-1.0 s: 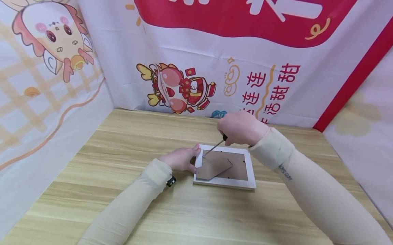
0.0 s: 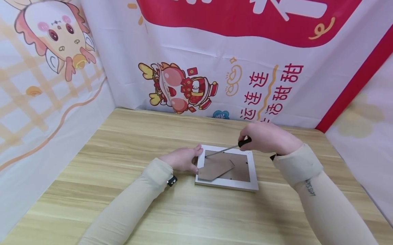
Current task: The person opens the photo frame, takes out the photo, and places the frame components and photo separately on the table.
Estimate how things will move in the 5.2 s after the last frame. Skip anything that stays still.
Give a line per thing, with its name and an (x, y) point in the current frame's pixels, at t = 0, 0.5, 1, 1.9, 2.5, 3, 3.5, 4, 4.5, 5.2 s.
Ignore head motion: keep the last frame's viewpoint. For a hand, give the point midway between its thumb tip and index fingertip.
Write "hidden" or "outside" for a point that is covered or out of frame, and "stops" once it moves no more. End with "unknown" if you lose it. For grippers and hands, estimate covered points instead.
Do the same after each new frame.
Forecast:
black-handled screwdriver: (237, 146) (246, 146) (240, 146) (217, 140) (210, 143) (207, 145) (212, 142) (225, 137) (220, 138) (208, 142)
right hand: (238, 149) (247, 150) (241, 149) (218, 138) (209, 137) (201, 137) (211, 136) (226, 137) (221, 138) (207, 135)

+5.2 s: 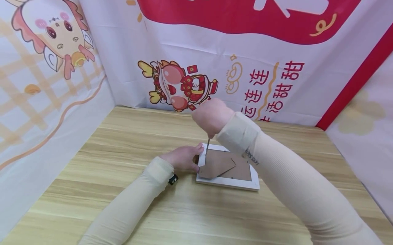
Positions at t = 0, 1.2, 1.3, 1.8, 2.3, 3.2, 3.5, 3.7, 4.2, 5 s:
black-handled screwdriver: (209, 141) (273, 123) (278, 128) (293, 147) (296, 154) (295, 162) (295, 162) (295, 162) (297, 164) (297, 164)
left hand: (200, 157) (200, 159) (200, 158) (200, 158) (200, 158) (200, 152) (200, 152) (200, 152) (204, 153) (202, 168)
right hand: (207, 133) (268, 127) (273, 133) (289, 150) (293, 158) (292, 165) (291, 166) (291, 164) (271, 154) (250, 155)

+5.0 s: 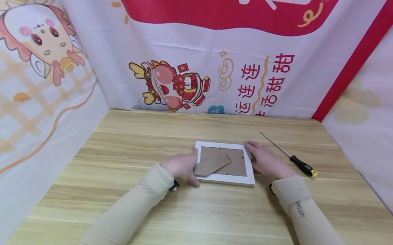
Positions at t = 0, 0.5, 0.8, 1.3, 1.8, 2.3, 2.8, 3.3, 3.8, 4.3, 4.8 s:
white photo frame: (223, 163) (219, 163) (219, 163) (216, 157) (213, 160) (216, 157) (220, 160) stops
left hand: (197, 167) (189, 170) (188, 161) (187, 139) (189, 138) (193, 135) (199, 137) (200, 145) (204, 167) stops
right hand: (245, 150) (242, 160) (243, 167) (235, 169) (227, 177) (230, 175) (234, 179) (255, 152) (286, 155) (294, 163) (295, 163)

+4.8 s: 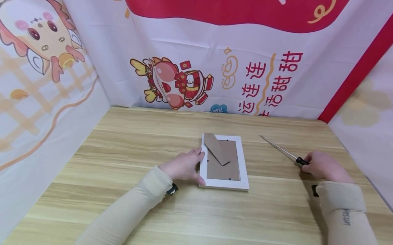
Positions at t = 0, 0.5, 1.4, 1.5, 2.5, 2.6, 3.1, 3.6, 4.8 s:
black-handled screwdriver: (295, 159) (292, 145) (258, 160) (258, 160) (252, 161) (252, 162) (251, 162) (246, 155) (220, 144)
right hand: (300, 166) (288, 149) (258, 164) (257, 164) (251, 165) (251, 166) (249, 165) (247, 164) (226, 145)

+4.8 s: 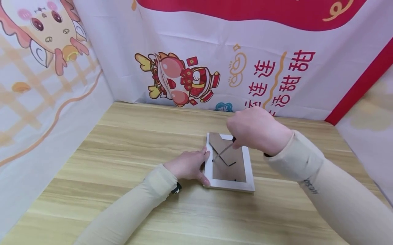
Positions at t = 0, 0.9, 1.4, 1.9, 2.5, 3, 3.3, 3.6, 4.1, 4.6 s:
black-handled screwdriver: (231, 145) (250, 147) (239, 142) (222, 143) (212, 145) (226, 138) (241, 139) (239, 141) (221, 144) (211, 144)
right hand: (235, 146) (251, 153) (240, 147) (222, 138) (203, 137) (227, 136) (240, 140) (239, 143) (220, 138) (201, 137)

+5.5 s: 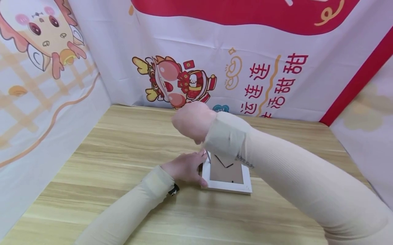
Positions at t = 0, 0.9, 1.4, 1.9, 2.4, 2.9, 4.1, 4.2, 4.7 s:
black-handled screwdriver: (206, 150) (207, 143) (213, 141) (229, 142) (238, 142) (246, 142) (302, 149) (303, 150) (300, 159)
right hand: (190, 140) (199, 138) (206, 135) (232, 139) (241, 143) (247, 146) (299, 153) (301, 154) (297, 161)

